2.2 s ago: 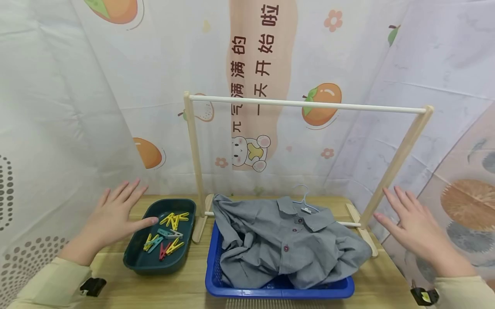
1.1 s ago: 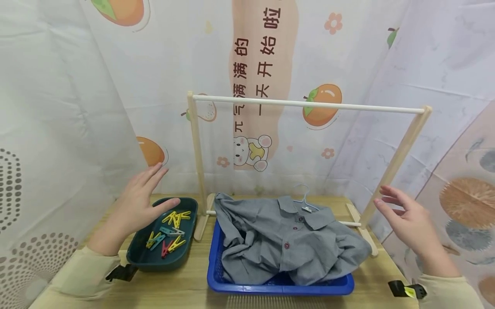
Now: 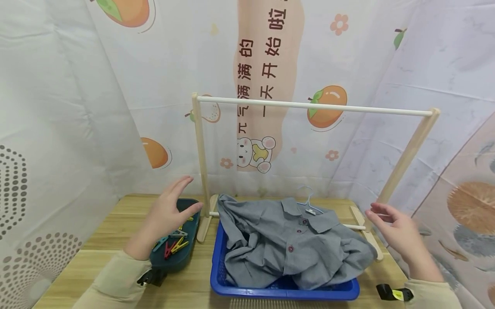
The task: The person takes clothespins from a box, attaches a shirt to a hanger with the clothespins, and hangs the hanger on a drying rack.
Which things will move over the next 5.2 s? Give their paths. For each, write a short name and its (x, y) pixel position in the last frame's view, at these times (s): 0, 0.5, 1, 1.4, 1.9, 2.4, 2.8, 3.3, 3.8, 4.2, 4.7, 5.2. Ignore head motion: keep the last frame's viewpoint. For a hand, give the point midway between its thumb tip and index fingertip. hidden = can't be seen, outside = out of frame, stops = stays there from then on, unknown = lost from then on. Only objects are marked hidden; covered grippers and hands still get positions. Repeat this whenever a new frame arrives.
left hand: (194, 193) (205, 198) (216, 204) (219, 207) (223, 212) (227, 215) (230, 218) (233, 221) (234, 221) (234, 221) (231, 218) (228, 213)
right hand: (371, 210) (364, 217) (359, 226) (354, 231) (353, 238) (354, 241) (355, 242) (356, 245) (357, 245) (358, 244) (362, 234) (369, 222)

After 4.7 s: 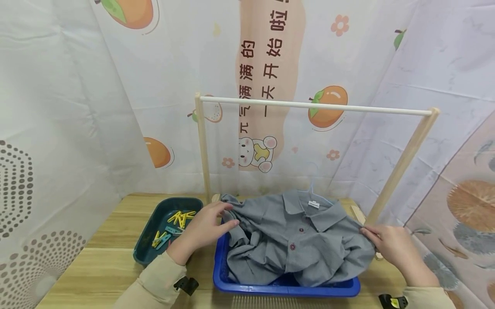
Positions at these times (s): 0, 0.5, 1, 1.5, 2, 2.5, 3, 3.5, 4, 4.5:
gray shirt on a light blue hanger: (294, 238) (294, 230) (297, 225) (298, 221) (296, 218) (291, 216) (283, 215) (278, 216) stops
left hand: (233, 216) (230, 211) (230, 204) (229, 197) (225, 192) (215, 188) (201, 187) (187, 190) (176, 191) (173, 196)
right hand: (362, 232) (370, 220) (380, 213) (384, 203) (382, 197) (375, 193) (363, 190) (351, 189) stops

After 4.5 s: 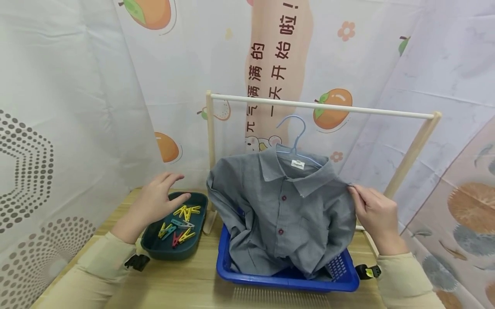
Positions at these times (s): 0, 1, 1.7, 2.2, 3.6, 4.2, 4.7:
turquoise clothespin: (169, 231) (169, 231) (169, 231) (169, 231) hidden (174, 228) (177, 218)
left hand: (182, 188) (179, 203) (174, 219) (167, 228) (164, 236) (163, 234) (162, 229)

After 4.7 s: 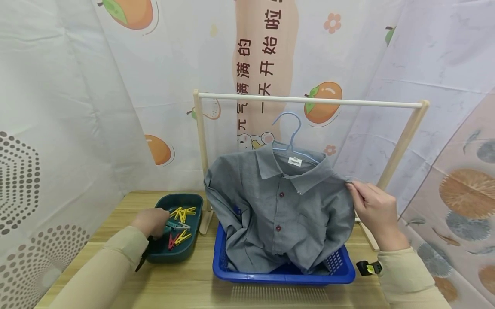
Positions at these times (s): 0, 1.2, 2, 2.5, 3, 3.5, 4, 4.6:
turquoise clothespin: (171, 221) (178, 204) (174, 190) (175, 184) (181, 173) (185, 169) (190, 162) (202, 160)
left hand: (156, 232) (173, 207) (170, 192) (169, 186) (173, 177) (177, 170) (180, 165) (193, 164)

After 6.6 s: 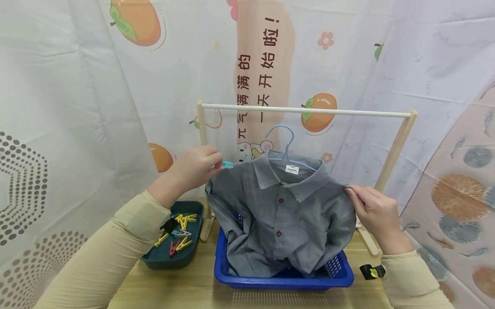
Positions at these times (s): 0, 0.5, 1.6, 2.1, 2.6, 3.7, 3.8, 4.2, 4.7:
left hand: (217, 168) (224, 167) (229, 167) (228, 167) (224, 167) (218, 167) (214, 165) (198, 159) (182, 160)

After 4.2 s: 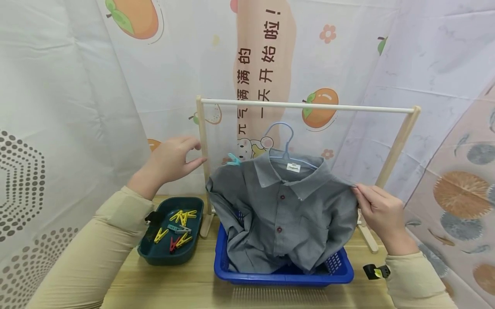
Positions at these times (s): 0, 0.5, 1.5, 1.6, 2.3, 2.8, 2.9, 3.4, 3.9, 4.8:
left hand: (198, 156) (181, 158) (175, 173) (175, 175) (180, 189) (180, 197) (180, 199) (179, 205) (177, 213) (173, 223)

